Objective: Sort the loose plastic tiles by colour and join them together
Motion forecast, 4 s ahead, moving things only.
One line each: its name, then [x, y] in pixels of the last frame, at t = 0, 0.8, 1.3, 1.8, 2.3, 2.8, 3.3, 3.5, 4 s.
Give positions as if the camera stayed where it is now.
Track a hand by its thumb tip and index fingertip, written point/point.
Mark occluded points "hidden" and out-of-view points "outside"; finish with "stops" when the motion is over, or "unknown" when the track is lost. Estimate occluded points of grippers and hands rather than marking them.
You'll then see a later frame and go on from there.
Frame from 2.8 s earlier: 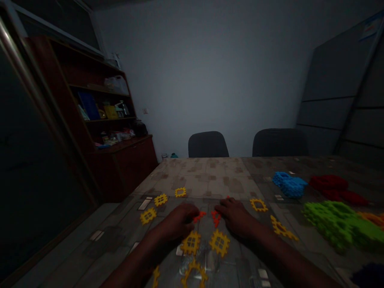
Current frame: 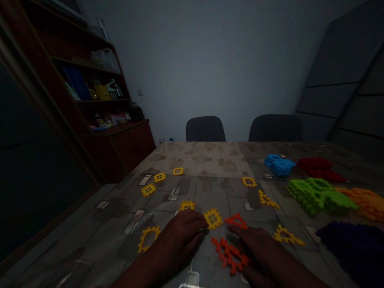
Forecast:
orange-red triangle tile: [227, 258] [226, 251] [226, 252] [226, 253] [223, 251] stops
orange-red triangle tile: [236, 222] [233, 226] [248, 240] [247, 239] [246, 237] [250, 241] [249, 238] [249, 230] [248, 245]
orange-red triangle tile: [232, 253] [227, 248] [227, 249] [227, 250] [223, 249] stops
left hand: [203, 231]/[212, 229] [212, 252]/[226, 234] [214, 261]/[227, 240] [220, 262]/[228, 243] [213, 249]/[220, 234] [209, 243]/[219, 233] [209, 244]/[219, 240] [209, 245]/[218, 241] [202, 235]/[214, 225]
right hand: [247, 265]/[226, 230] [245, 229]/[229, 223] [252, 229]/[241, 223] [252, 241]/[245, 238] [258, 250]/[246, 240] [254, 235]/[242, 227] [254, 239]/[241, 221] [254, 226]/[243, 211] [250, 231]/[234, 215]

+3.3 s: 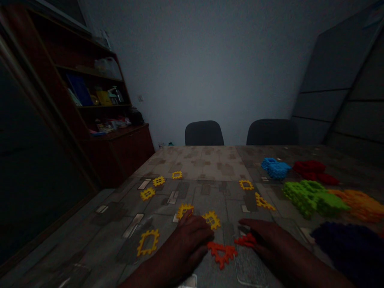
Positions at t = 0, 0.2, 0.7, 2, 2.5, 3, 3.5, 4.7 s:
orange-red triangle tile: [223, 255] [223, 255] [223, 255] [223, 255] [223, 255] [220, 255] [219, 254] [237, 262]
orange-red triangle tile: [247, 241] [246, 232] [244, 246] [218, 250] [219, 251] [219, 253] [219, 251] [239, 259]
orange-red triangle tile: [223, 253] [223, 253] [223, 253] [223, 253] [223, 253] [220, 253] [219, 252] [237, 260]
left hand: [207, 247]/[216, 242] [207, 248]/[216, 243] [200, 237]/[211, 228] [187, 216]/[196, 208] [189, 217]/[197, 211] [188, 217]/[198, 212] [189, 218]/[197, 212] [194, 226]/[201, 219]
right hand: [251, 242]/[238, 225] [251, 229]/[240, 214] [246, 232]/[231, 217] [228, 266]/[211, 239] [233, 251]/[218, 243] [232, 256]/[214, 240] [227, 263]/[216, 249] [253, 272]/[229, 244]

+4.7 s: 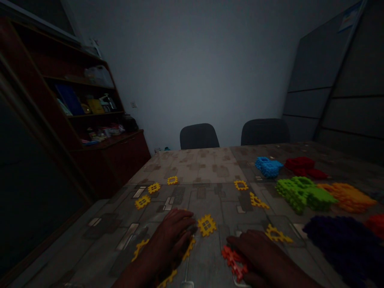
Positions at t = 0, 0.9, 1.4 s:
right hand: [250, 273]/[225, 246] [246, 273]/[224, 245] [251, 273]/[228, 238]

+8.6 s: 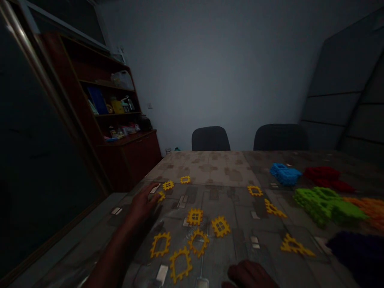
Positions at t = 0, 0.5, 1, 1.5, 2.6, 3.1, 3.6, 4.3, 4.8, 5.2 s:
yellow square tile with cross: [161, 196] [174, 201] [188, 208] [192, 204] [200, 211] [200, 211] [200, 211] [200, 211] [200, 211] [216, 221]
yellow square tile with cross: [168, 186] [168, 186] [168, 186] [168, 186] [168, 186] [168, 186] [194, 197] [201, 203] [208, 208] [213, 213]
yellow square frame tile: [185, 179] [185, 179] [185, 179] [185, 179] [185, 179] [185, 179] [185, 179] [216, 192] [222, 193] [222, 193]
yellow square tile with cross: [195, 217] [195, 217] [197, 216] [203, 222] [207, 225] [207, 225] [207, 225] [207, 225] [207, 225] [228, 234]
yellow square tile with cross: [220, 226] [220, 226] [220, 226] [220, 226] [220, 226] [220, 226] [220, 226] [220, 226] [220, 226] [250, 228]
yellow round-holed tile: [199, 242] [199, 242] [199, 242] [201, 247] [200, 248] [200, 248] [200, 248] [200, 248] [200, 248] [234, 262]
yellow square frame tile: [181, 264] [181, 264] [181, 264] [181, 264] [181, 264] [181, 264] [181, 264] [181, 260] [182, 257] [215, 261]
yellow square frame tile: [255, 190] [255, 190] [255, 190] [255, 190] [255, 190] [255, 190] [255, 190] [240, 198] [238, 207] [238, 207]
yellow triangle tile: [274, 210] [274, 210] [274, 210] [274, 210] [274, 210] [270, 207] [253, 213] [255, 217] stops
yellow triangle tile: [295, 246] [295, 246] [295, 246] [297, 244] [261, 247] [258, 247] [258, 247] [258, 247] [258, 247] [264, 247]
left hand: [159, 192]/[160, 186] [178, 208]/[177, 199] [190, 217]/[190, 201] [200, 230]/[203, 212] [172, 198]/[172, 194] [165, 195]/[164, 185] [189, 196]/[191, 190] [210, 202]/[211, 195] [184, 270]/[189, 229] [211, 226]/[215, 205]

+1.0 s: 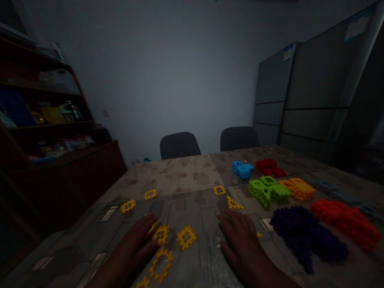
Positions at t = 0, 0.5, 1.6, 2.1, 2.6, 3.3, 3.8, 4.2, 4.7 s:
yellow square tile with cross: [152, 228] [158, 222] [167, 227] [167, 227] [167, 227] [167, 227] [167, 227] [184, 233] [181, 233]
yellow square tile with cross: [128, 206] [128, 206] [128, 206] [128, 206] [159, 213] [167, 218] [173, 222] [179, 225] [176, 220]
yellow square frame tile: [151, 194] [151, 194] [151, 194] [151, 194] [151, 194] [182, 202] [187, 202] stops
yellow square tile with cross: [161, 234] [170, 239] [173, 242] [173, 242] [173, 242] [173, 242] [173, 242] [194, 244] [193, 244]
yellow square tile with cross: [187, 237] [187, 237] [187, 237] [187, 237] [187, 237] [187, 237] [187, 237] [210, 231] [213, 237]
yellow round-holed tile: [161, 265] [164, 271] [160, 274] [160, 274] [160, 274] [160, 274] [160, 274] [196, 275] [197, 278]
yellow square frame tile: [143, 283] [143, 283] [143, 283] [143, 283] [143, 283] outside outside [178, 282] [170, 286]
yellow square frame tile: [220, 190] [220, 190] [220, 190] [220, 190] [220, 190] [205, 202] [204, 211] stops
yellow triangle tile: [233, 205] [233, 205] [233, 205] [231, 203] [217, 214] [219, 217] [220, 219] [218, 219] [221, 222]
yellow triangle tile: [259, 234] [250, 232] [221, 246] [219, 248] [219, 248] [219, 248] [219, 248] [225, 245] [228, 249]
left hand: [153, 238]/[155, 219] [166, 250]/[170, 227] [128, 223]/[131, 217] [123, 221]/[121, 208] [153, 213]/[156, 205] [176, 214]/[178, 206] outside/[151, 254] [176, 241]/[179, 217] [168, 236]/[174, 220]
right hand: [227, 241]/[216, 219] [222, 247]/[215, 224] [227, 242]/[219, 237] [233, 225]/[231, 208] [222, 231]/[218, 216] [207, 223]/[205, 209] [230, 269]/[216, 230] [227, 223]/[220, 214] [228, 231]/[219, 221]

